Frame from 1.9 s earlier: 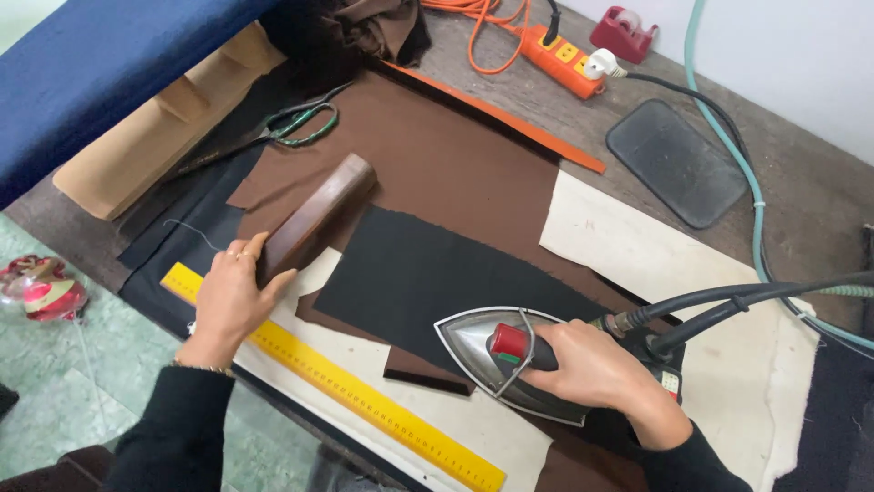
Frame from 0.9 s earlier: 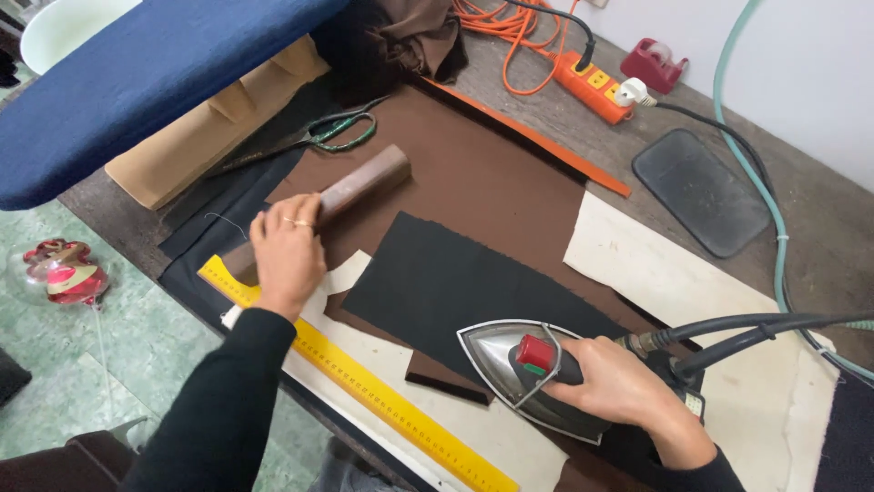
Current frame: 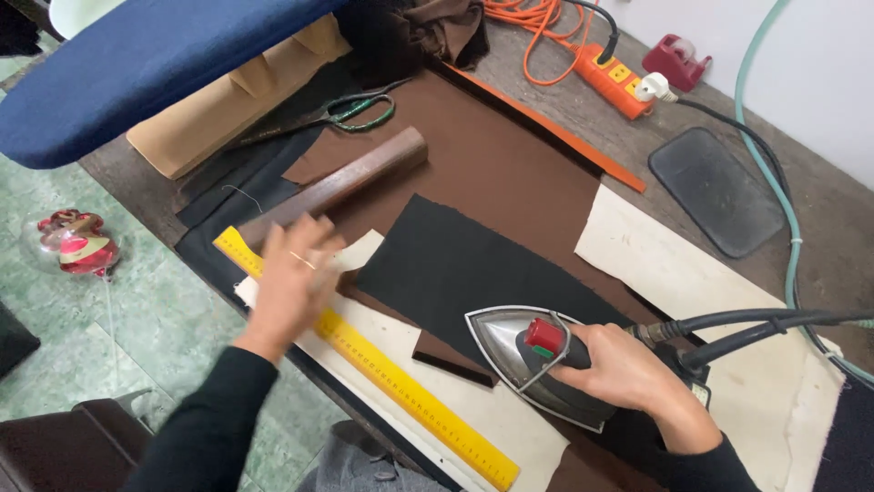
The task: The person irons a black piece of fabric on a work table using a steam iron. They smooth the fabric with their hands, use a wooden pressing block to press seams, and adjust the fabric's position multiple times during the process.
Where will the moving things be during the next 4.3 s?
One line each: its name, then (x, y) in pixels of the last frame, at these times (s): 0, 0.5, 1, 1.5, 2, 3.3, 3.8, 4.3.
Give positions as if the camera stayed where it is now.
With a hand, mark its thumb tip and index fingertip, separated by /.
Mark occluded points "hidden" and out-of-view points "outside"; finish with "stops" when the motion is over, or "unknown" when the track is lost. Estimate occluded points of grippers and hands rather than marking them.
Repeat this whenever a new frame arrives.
left hand: (334, 264)/(341, 244) (355, 284)/(351, 261) (356, 286)/(352, 263) (356, 286)/(351, 264) (354, 287)/(350, 265) (344, 288)/(337, 281) (297, 260)/(281, 236) (273, 217)/(267, 178)
right hand: (552, 370)/(551, 355) (551, 369)/(551, 354) (553, 364)/(559, 358) (550, 368)/(557, 359) (560, 363)/(565, 357) (557, 365)/(568, 363) stops

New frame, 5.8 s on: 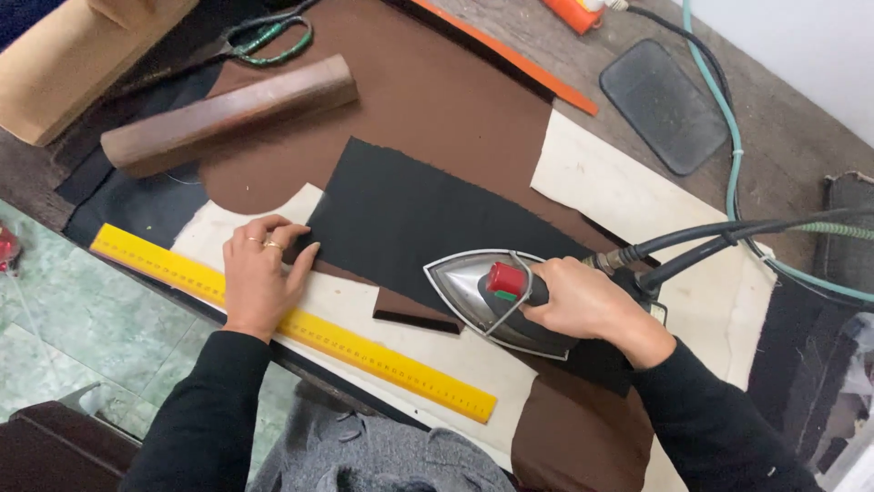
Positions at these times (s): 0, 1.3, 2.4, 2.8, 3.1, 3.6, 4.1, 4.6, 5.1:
steam iron: (505, 298) (501, 293) (524, 273) (530, 231) stops
wooden pressing block: (229, 116) (229, 116) (229, 116) (229, 116) (229, 116) (229, 116) (229, 116) (234, 110) (449, 296)
left hand: (314, 245)/(305, 232) (365, 228)/(363, 211) (359, 227)/(360, 212) (359, 227)/(360, 212) (354, 226)/(359, 212) (354, 224)/(357, 210) (318, 206)/(320, 184) (226, 151)/(199, 100) (412, 318)/(440, 273)
right hand: (520, 302)/(532, 308) (522, 305)/(532, 309) (556, 289)/(562, 287) (553, 231)/(564, 236) (556, 232)/(563, 239) (556, 230)/(566, 236) (551, 232)/(563, 205) (535, 241)/(550, 216) (538, 234)/(553, 219)

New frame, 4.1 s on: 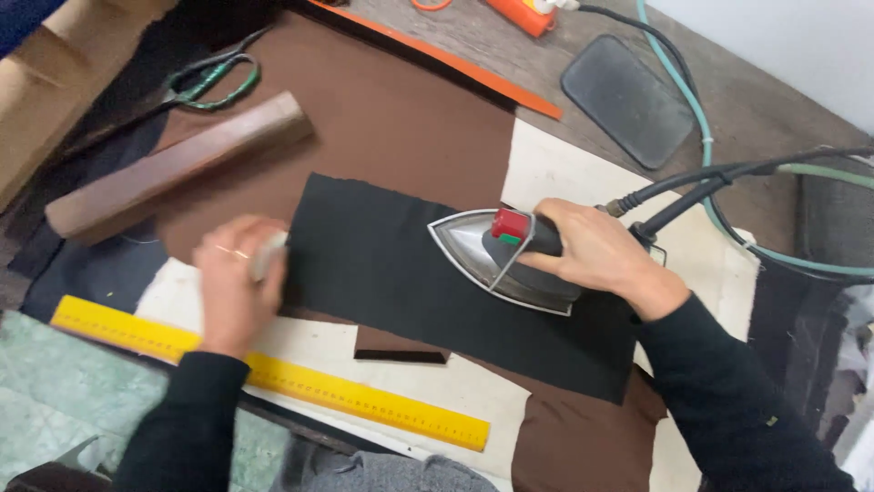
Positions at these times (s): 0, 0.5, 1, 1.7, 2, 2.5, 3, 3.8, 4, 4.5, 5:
wooden pressing block: (180, 165) (188, 158) (430, 329) (520, 337) (519, 362) (539, 367) (536, 381) (537, 366) (533, 362) (523, 399) (536, 372)
left hand: (283, 251)/(282, 229) (183, 201)/(148, 153) (393, 356)/(416, 307) (489, 351)/(508, 310) (481, 376)/(510, 350) (509, 382)/(526, 339) (520, 394)/(523, 375) (512, 384)/(534, 340) (510, 380)/(526, 335) (495, 387)/(525, 364) (507, 384)/(528, 345)
right hand: (524, 255)/(534, 224) (509, 265)/(524, 234) (512, 258)/(527, 238) (512, 254)/(534, 241) (512, 256)/(533, 241) (513, 255)/(532, 240) (511, 262)/(524, 226) (509, 264)/(523, 231) (512, 259)/(530, 243) stops

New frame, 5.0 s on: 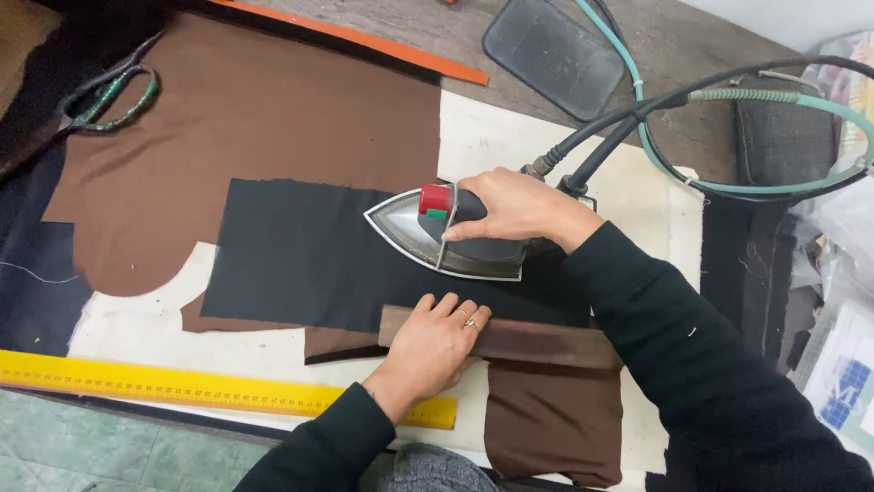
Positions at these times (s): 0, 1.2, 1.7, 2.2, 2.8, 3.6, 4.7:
wooden pressing block: (498, 339) (493, 309) (502, 309) stops
left hand: (469, 356)/(484, 314) (410, 306)/(413, 293) (300, 239)/(295, 206) (252, 256)/(232, 215) (187, 325)/(173, 298) (184, 325)/(172, 298) (185, 324)/(179, 295)
right hand: (445, 230)/(464, 209) (444, 239)/(455, 215) (451, 226)/(455, 214) (449, 230)/(457, 221) (454, 234)/(459, 224) (456, 233)/(460, 227) (448, 220)/(456, 219)

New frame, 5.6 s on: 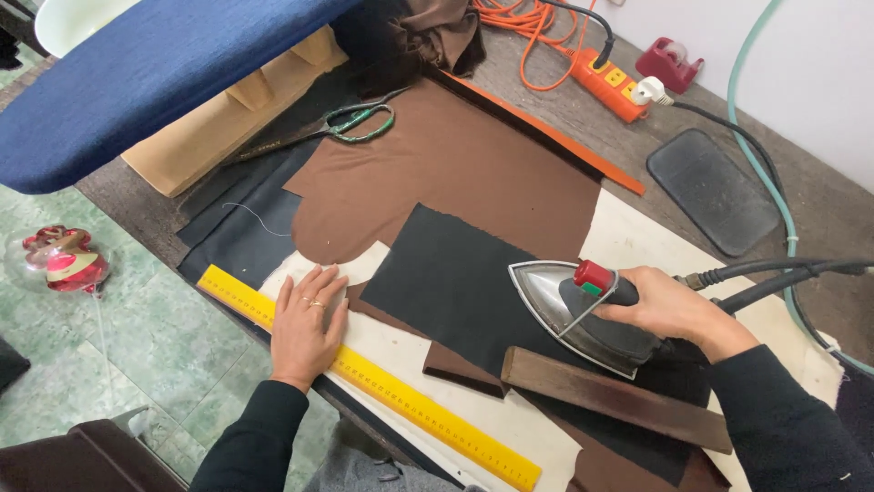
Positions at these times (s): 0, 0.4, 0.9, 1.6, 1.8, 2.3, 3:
left hand: (349, 302)/(349, 278) (349, 303)/(350, 279) (344, 284)/(343, 264) (333, 196)/(356, 177) (336, 197)/(356, 177) (362, 198)/(386, 177) (382, 217)/(393, 196)

